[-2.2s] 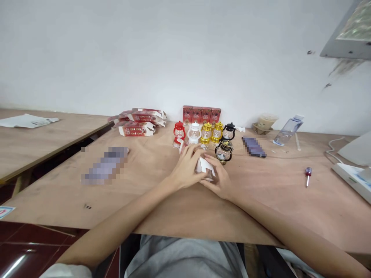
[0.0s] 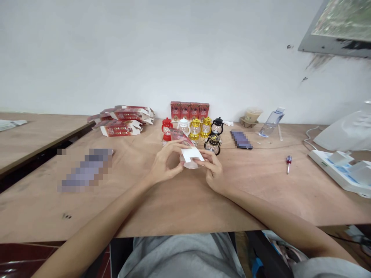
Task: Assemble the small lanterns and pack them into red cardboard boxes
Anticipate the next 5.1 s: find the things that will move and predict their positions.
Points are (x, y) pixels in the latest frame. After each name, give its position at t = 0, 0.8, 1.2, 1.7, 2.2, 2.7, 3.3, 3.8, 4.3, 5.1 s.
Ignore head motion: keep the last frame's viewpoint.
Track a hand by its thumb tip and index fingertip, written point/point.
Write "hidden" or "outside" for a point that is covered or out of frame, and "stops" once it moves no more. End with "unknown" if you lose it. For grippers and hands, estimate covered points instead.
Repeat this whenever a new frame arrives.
red cardboard box: (185, 149) (180, 162) (175, 160) (174, 161) (174, 161) (174, 161) (174, 162) (174, 163) (174, 165) (176, 166)
left hand: (184, 161)/(185, 156) (188, 173)/(194, 169) (186, 167)/(193, 159) (188, 168)/(190, 157) (193, 175)/(194, 157) (192, 173)/(187, 161) (186, 170)/(193, 157) (186, 168)/(187, 165) (189, 174)/(194, 163) (191, 181)/(192, 160)
right hand: (204, 163)/(192, 164) (211, 157)/(205, 158) (201, 161)/(202, 150) (200, 164)/(195, 162) (198, 167)/(196, 160) (196, 166)/(196, 157) (200, 171)/(196, 161) (202, 164)/(198, 163) (193, 175)/(196, 166) (193, 173)/(198, 165)

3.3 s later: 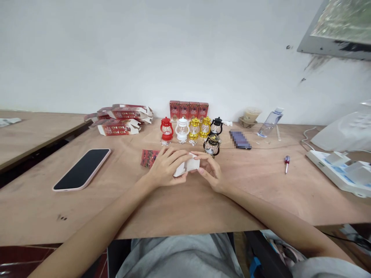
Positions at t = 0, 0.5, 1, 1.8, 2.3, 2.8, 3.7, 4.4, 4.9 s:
red cardboard box: (173, 162) (173, 163) (173, 165) (175, 166) (176, 167) (181, 166) (181, 145) (186, 157) (187, 159)
bronze and black lantern: (212, 145) (212, 145) (212, 145) (212, 145) (212, 145) (212, 145) (212, 145) (198, 141) (191, 139)
left hand: (186, 170)/(192, 158) (185, 169)/(186, 165) (188, 175)/(194, 164) (190, 182)/(191, 160) (190, 183)/(192, 162) (193, 189)/(195, 168) (183, 161)/(171, 134) (189, 168)/(175, 144) (188, 167)/(174, 145)
right hand: (199, 171)/(196, 162) (201, 164)/(197, 163) (193, 176)/(195, 167) (193, 174)/(198, 165) (191, 175)/(198, 166) (195, 180)/(188, 155) (209, 151)/(218, 134) unknown

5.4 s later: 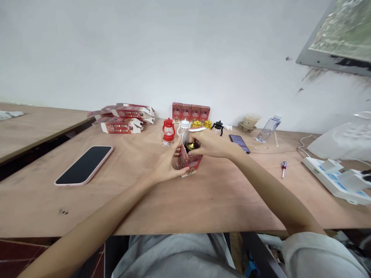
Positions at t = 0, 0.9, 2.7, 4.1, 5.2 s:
red cardboard box: (190, 158) (189, 165) hidden (178, 114) (178, 114)
bronze and black lantern: (191, 147) (194, 154) hidden hidden hidden
red lantern: (169, 130) (169, 130) (169, 130) (167, 131) (202, 152)
left hand: (188, 169)/(182, 137) (186, 165)/(189, 148) (191, 180)/(191, 165) (189, 175)/(191, 165) (172, 143)/(170, 141)
right hand: (190, 153)/(193, 147) (194, 145)/(194, 124) unknown

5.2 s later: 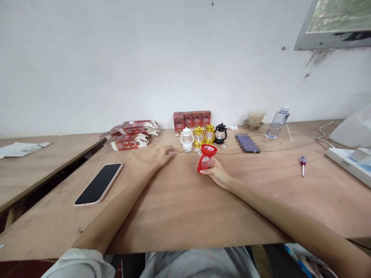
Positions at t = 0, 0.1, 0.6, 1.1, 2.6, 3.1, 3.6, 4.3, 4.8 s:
red lantern: (206, 158) (206, 158) (204, 161) (202, 163) (200, 170) (200, 172) (199, 171) (206, 161) (202, 168)
left hand: (177, 152)/(175, 150) (178, 153)/(177, 152) (179, 167)/(183, 164) (177, 167)/(180, 167) (190, 172)/(193, 170) (192, 171)/(196, 170) (192, 171)/(194, 171) (176, 167)/(175, 169) (180, 160)/(181, 161)
right hand: (200, 174)/(204, 161) (200, 174)/(203, 161) (199, 176)/(201, 161) (200, 175)/(202, 158) (208, 176)/(201, 165) (208, 176)/(202, 165) (205, 175)/(201, 164) (198, 170)/(204, 157) (201, 169)/(201, 162)

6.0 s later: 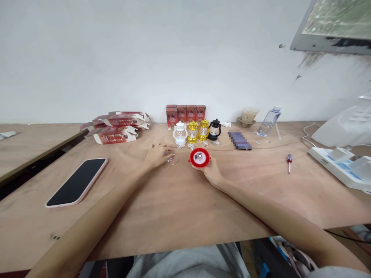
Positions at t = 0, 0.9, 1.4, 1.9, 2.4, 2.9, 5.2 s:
red lantern: (199, 159) (207, 158) (207, 158) (206, 159) (205, 159) (203, 166) (202, 156)
left hand: (173, 154)/(174, 153) (208, 154)/(205, 158) (208, 152)/(204, 154) (206, 156)/(204, 158) (207, 154)/(205, 155) (206, 165)/(207, 159) unknown
right hand: (191, 166)/(194, 155) (200, 157)/(202, 151) (201, 157)/(202, 152) (199, 157)/(201, 152) (198, 158)/(200, 152) (195, 163)/(198, 156) (193, 163)/(196, 152)

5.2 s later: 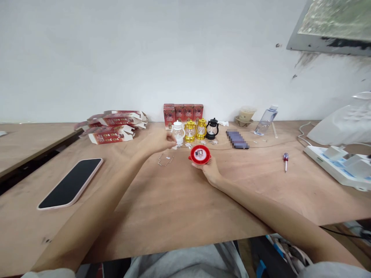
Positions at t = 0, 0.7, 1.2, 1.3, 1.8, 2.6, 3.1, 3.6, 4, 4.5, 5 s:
small white battery cover: hidden (198, 148) (200, 151) (201, 151) (202, 151) (204, 150) (202, 153) (198, 157) (198, 156) (198, 153) (200, 152)

